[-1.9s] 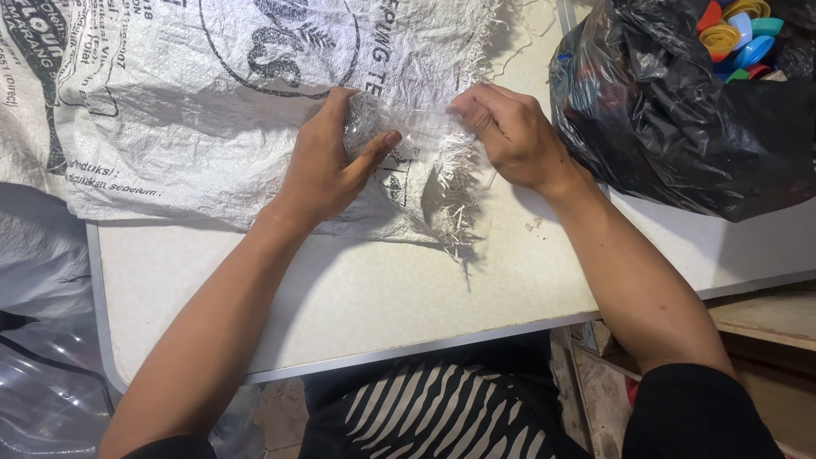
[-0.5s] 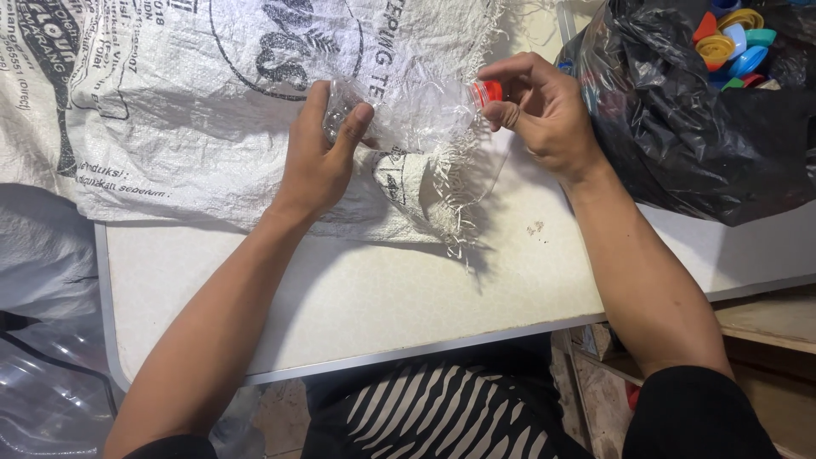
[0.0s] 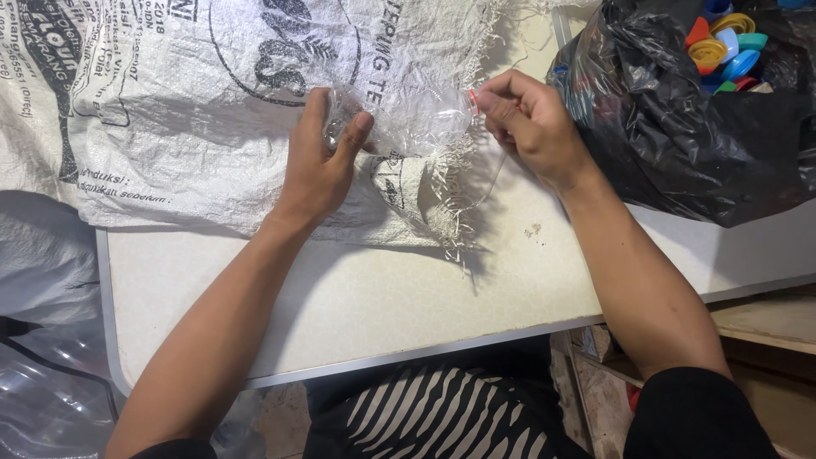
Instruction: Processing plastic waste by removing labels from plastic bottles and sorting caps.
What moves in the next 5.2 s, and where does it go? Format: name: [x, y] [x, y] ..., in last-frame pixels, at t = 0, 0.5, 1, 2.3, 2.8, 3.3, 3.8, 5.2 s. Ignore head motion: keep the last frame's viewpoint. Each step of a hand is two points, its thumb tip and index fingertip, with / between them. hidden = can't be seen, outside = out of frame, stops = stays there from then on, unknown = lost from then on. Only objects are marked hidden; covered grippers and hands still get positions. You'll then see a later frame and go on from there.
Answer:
clear plastic bottle: [400, 117] [412, 118] [472, 118] [418, 156] hidden hidden hidden hidden
red bottle cap: [478, 98] [532, 103] hidden [483, 155] hidden hidden hidden hidden
white printed woven flour sack: [249, 99] [249, 99] [242, 100] [229, 92] [232, 97] [238, 107] stops
left hand: [368, 118]/[359, 106] [384, 130]/[348, 104] [406, 180]/[385, 170] [343, 141]/[340, 140] [394, 178]/[379, 174] [403, 180]/[390, 177] [405, 175]/[392, 164] [411, 177]/[394, 163]
right hand: [484, 99]/[480, 105] [498, 99]/[494, 97] [573, 66]/[551, 74] [455, 163]/[463, 155] [444, 195]/[464, 182] [459, 187]/[456, 150] [482, 174]/[492, 167] [473, 154]/[483, 161]

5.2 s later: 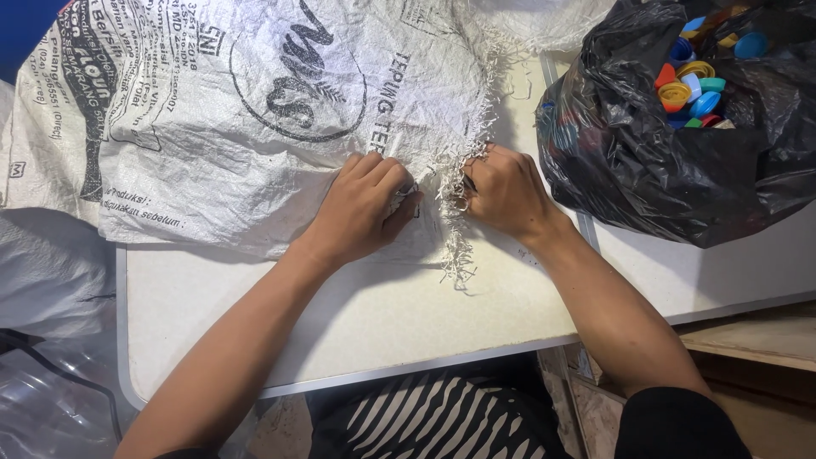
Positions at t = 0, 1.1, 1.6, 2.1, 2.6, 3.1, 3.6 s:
red bottle cap: hidden [474, 216] [471, 218] [471, 218] [471, 218] [482, 211] [680, 84]
right hand: [470, 179]/[479, 185] [466, 177]/[475, 175] [467, 177]/[473, 176] [471, 175]/[474, 170] [473, 179]/[476, 168] [475, 226]/[477, 204] [671, 109]/[691, 84]

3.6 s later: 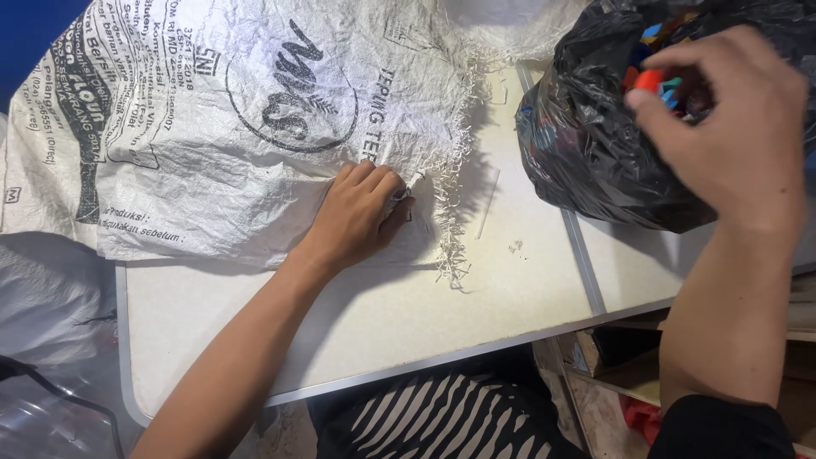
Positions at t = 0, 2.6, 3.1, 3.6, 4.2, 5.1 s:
clear plastic bottle: hidden hidden hidden hidden [394, 120] [420, 150]
red bottle cap: hidden hidden hidden hidden [475, 145] [494, 140]
left hand: [409, 203]/[394, 191] [405, 202]/[400, 191] [405, 204]/[401, 191] [406, 201]/[398, 187] [397, 179]/[332, 144] [413, 189]/[361, 121]

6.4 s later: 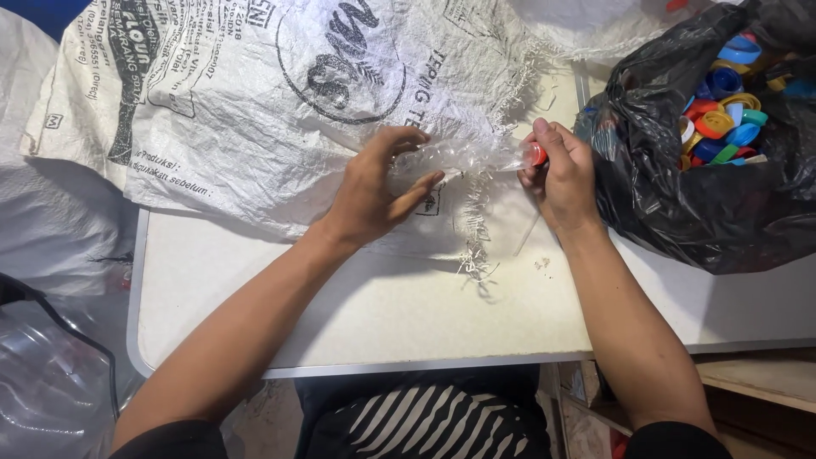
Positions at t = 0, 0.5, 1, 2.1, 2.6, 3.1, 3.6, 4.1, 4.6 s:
clear plastic bottle: [459, 156] [456, 156] [456, 157] [455, 154] [456, 149] [452, 138] [456, 144] [458, 150] [457, 153]
red bottle cap: [538, 154] [534, 153] [532, 156] [536, 151] [542, 146] [522, 149] hidden hidden hidden
left hand: [439, 181]/[420, 137] [438, 169]/[420, 139] [427, 161]/[406, 126] [423, 160]/[407, 126] [416, 154]/[404, 124] [408, 145]/[393, 116] [412, 150]/[399, 121] [417, 154]/[403, 124] [420, 158]/[406, 127]
right hand: [542, 123]/[532, 147] [539, 124]/[527, 144] [538, 126]/[530, 153] [544, 129]/[529, 140] [551, 124]/[538, 138] [506, 152]/[513, 138] [506, 161]/[514, 145] [493, 164]/[509, 142] [490, 172]/[510, 145]

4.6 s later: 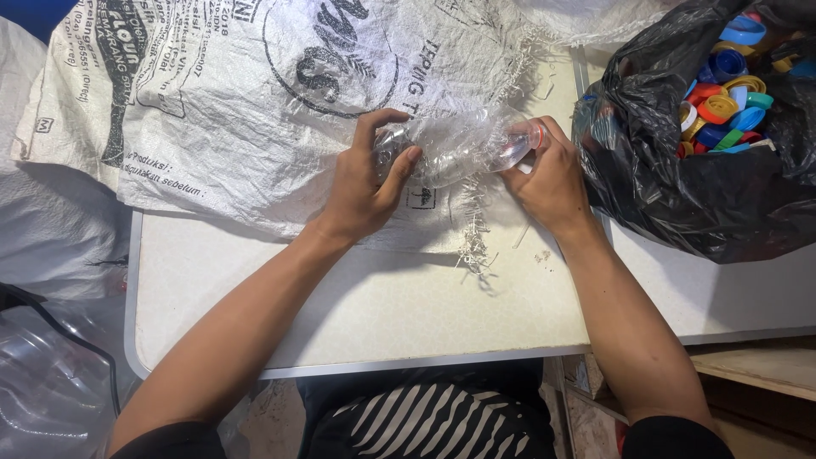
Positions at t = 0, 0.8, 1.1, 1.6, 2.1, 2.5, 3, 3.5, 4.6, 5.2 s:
clear plastic bottle: [455, 144] [458, 143] [461, 144] [460, 140] [459, 135] [461, 138] [466, 137] [490, 110] [498, 179] [496, 172]
left hand: [416, 150]/[401, 119] [417, 151]/[403, 117] [422, 155]/[410, 120] [417, 152]/[406, 116] [414, 149]/[403, 114] [415, 150]/[402, 114] [418, 153]/[401, 112] [438, 180]/[417, 128] [410, 152]/[403, 145] [411, 155]/[407, 149]
right hand: [491, 162]/[511, 134] [497, 158]/[509, 135] [502, 155]/[514, 131] [488, 160]/[502, 121] [541, 126]/[529, 112] [544, 121]/[530, 114] [558, 113]/[541, 110] [609, 103]/[584, 98] [588, 101]/[565, 120] [587, 99]/[559, 117]

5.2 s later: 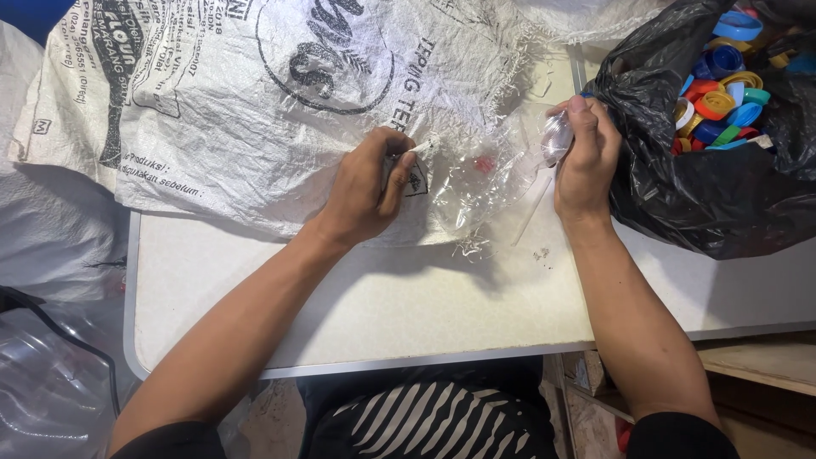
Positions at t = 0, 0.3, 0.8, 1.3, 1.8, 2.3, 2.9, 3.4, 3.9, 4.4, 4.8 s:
clear plastic bottle: [493, 172] [478, 202] [464, 226] [459, 233] [441, 249] [464, 195] [481, 175] [475, 183] [469, 197] [491, 166] [496, 169]
left hand: [410, 156]/[405, 150] [421, 168]/[415, 158] [423, 169]/[416, 159] [421, 166]/[413, 155] [420, 166]/[414, 154] [421, 167]/[415, 156] [420, 167]/[414, 156] [422, 167]/[414, 157] [422, 168]/[414, 161] [382, 140]/[379, 138] [416, 165]/[408, 157]
right hand: [583, 99]/[556, 117] [538, 117]/[519, 131] [507, 138]/[495, 149] [501, 144]/[489, 155] [480, 169]/[476, 171] [528, 124]/[520, 133] [556, 109]/[541, 115] [542, 113]/[528, 121] [519, 124]/[511, 130] [569, 103]/[549, 110] [574, 104]/[553, 114]

